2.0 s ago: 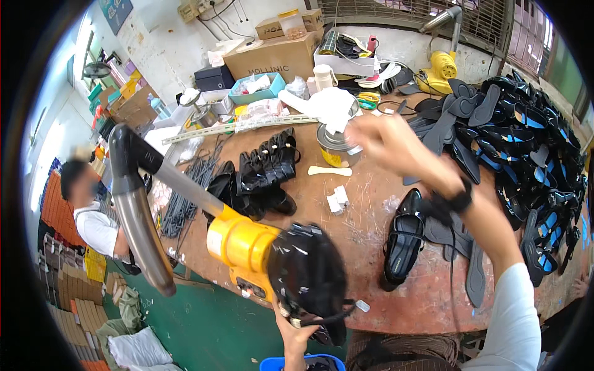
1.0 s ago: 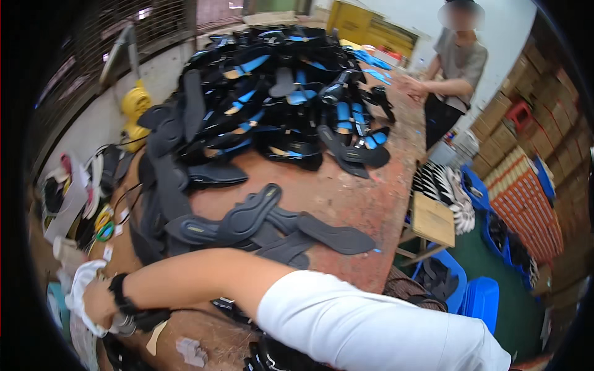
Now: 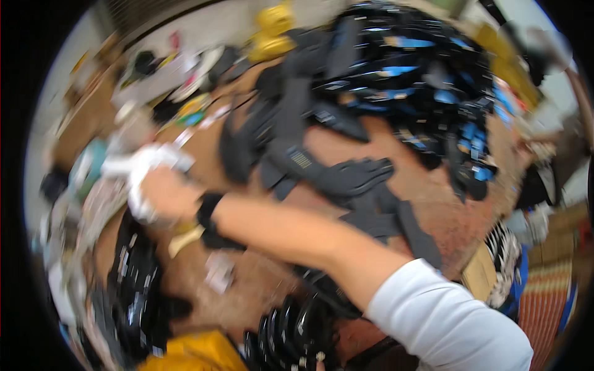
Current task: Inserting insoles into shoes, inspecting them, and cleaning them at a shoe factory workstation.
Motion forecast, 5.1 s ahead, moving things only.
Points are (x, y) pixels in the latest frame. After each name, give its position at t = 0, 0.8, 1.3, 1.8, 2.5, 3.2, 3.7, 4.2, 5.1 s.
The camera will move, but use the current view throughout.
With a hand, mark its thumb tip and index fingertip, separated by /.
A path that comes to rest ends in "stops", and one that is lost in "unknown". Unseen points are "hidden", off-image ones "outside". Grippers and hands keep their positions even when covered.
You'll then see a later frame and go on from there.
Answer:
white cleaning cloth: (148, 172) (267, 307) (301, 350) (297, 364) (382, 279) (280, 327) (300, 351) (362, 359) (341, 366)
stack of glossy black shoes: (292, 336) (286, 364) (289, 360) outside (288, 362) outside outside outside outside
left hand: (302, 361)/(269, 362) (313, 348)/outside (312, 349)/outside outside (298, 360)/(239, 364) outside/(340, 370) outside/(346, 366) outside/(355, 362) outside
right hand: (147, 196)/(149, 195) (271, 343)/(252, 335) (301, 353)/(290, 349) outside (398, 283)/(388, 266) (313, 350)/(291, 347) (335, 368)/(312, 370) outside outside

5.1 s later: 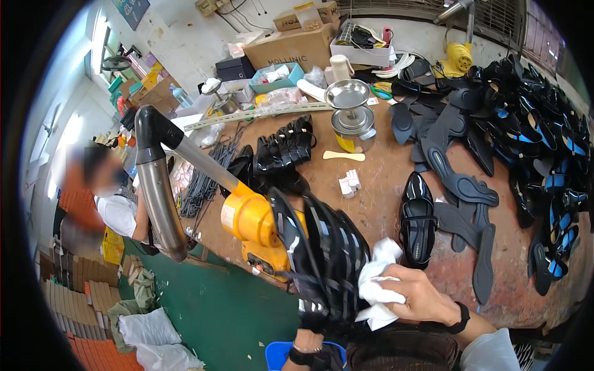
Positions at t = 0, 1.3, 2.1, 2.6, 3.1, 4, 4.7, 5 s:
white cleaning cloth: (379, 283) (358, 102) stops
stack of glossy black shoes: (320, 255) hidden (265, 133) stops
nested pair of black strap shoes: (418, 221) (413, 226) (414, 224) (414, 224) (413, 224) (408, 217) (411, 221) (405, 146)
left hand: (335, 307)/(337, 283) (292, 100)/(310, 90) unknown
right hand: (378, 297)/(369, 283) (425, 251)/(437, 245) (425, 269)/(434, 252) (426, 269)/(434, 259) (418, 263)/(423, 256) (411, 251)/(418, 248) (421, 252)/(426, 243) (427, 179)/(420, 177)

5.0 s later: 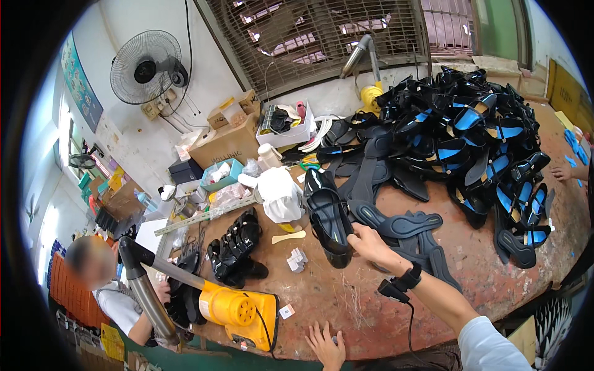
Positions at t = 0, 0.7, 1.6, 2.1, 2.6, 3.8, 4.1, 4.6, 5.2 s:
nested pair of black strap shoes: (328, 217) (360, 258) hidden hidden (318, 305) (317, 304) (317, 304) (321, 304) (317, 302)
dark grey insole: (442, 267) (442, 267) (442, 267) (442, 267) (442, 267) (431, 269) (433, 286) (336, 206) (438, 286)
left hand: (340, 332)/(327, 323) (338, 333)/(325, 324) (340, 330)/(322, 321) (341, 326)/(324, 314) (331, 345)/(308, 331) (350, 319)/(329, 303) (339, 333)/(316, 321) (331, 342)/(317, 330) (347, 332)/(326, 315)
right hand: (350, 239)/(348, 238) (375, 286)/(371, 275) (343, 314)/(340, 306) (324, 321)/(327, 315) (340, 325)/(340, 316) (432, 290)/(438, 276) (436, 293)/(440, 284) (342, 211)/(340, 204) (434, 290)/(431, 283)

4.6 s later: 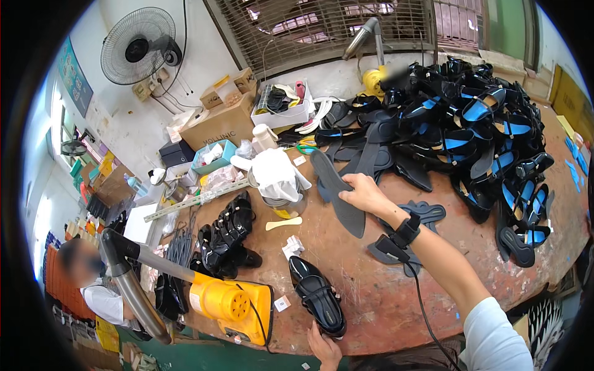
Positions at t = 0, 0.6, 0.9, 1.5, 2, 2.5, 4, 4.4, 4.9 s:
nested pair of black strap shoes: (317, 296) (316, 294) (305, 293) hidden hidden hidden (301, 300) stops
dark grey insole: (338, 193) (441, 281) (481, 260) (501, 204) (454, 265) (449, 307) (449, 304) (444, 292) (444, 278)
black strap shoe with blue lining: hidden hidden hidden (495, 207) (451, 283) (430, 299) (404, 315) stops
left hand: (328, 336)/(313, 323) (346, 326)/(324, 309) (319, 330)/(309, 319) (374, 317)/(354, 299) (398, 327)/(391, 311) (405, 333)/(398, 312) (410, 333)/(402, 320) (416, 325)/(416, 314) (421, 322)/(423, 310)
right hand: (344, 199)/(342, 191) (437, 285)/(433, 278) (478, 257)/(475, 255) (494, 221)/(497, 216) (437, 323)/(433, 306) (441, 311)/(436, 298) (463, 282)/(438, 296) (453, 281)/(434, 290) (451, 276)/(434, 287)

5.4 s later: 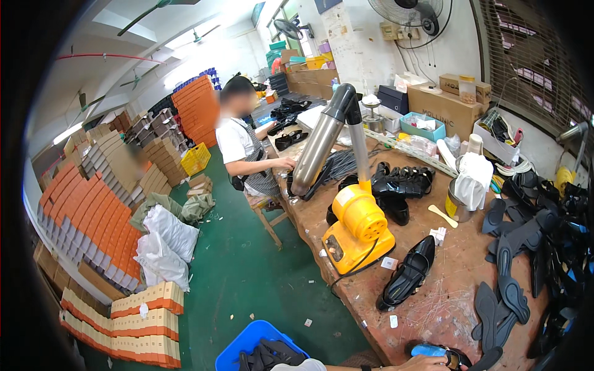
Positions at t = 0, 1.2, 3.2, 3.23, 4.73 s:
dark grey insole: (486, 360) outside hidden hidden hidden
black strap shoe with blue lining: (441, 354) (442, 358) (461, 362) stops
left hand: outside (406, 368)/(425, 337) outside outside outside
right hand: (485, 366)/(467, 365) outside (474, 356)/(493, 344) (474, 356)/(493, 345) outside/(462, 365)

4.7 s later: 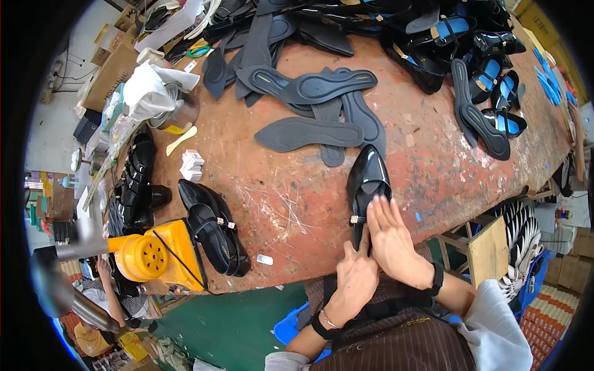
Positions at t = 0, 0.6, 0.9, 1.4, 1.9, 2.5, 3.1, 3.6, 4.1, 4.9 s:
black strap shoe with blue lining: (368, 195) (369, 195) (369, 202) (248, 220) (195, 167) stops
dark grey insole: (308, 134) (308, 134) (308, 134) (298, 134) (453, 124) (439, 169) hidden hidden (428, 174) (425, 164)
black rectangular case: hidden hidden hidden hidden hidden hidden (177, 49) (178, 47) (214, 25) hidden
left hand: (375, 266)/(373, 245) (377, 263)/(374, 237) (377, 262)/(376, 238) (286, 254)/(273, 238) (327, 109)/(315, 81) (363, 55)/(362, 30) (200, 53)/(192, 46) (191, 45)/(188, 46) (175, 54)/(185, 35) (389, 264)/(392, 248)
right hand: (374, 224)/(372, 191) (363, 199)/(366, 194) (367, 208)/(365, 197) (318, 155)/(317, 131) (461, 165)/(435, 126) (444, 159)/(438, 167) (447, 174)/(446, 181) unknown

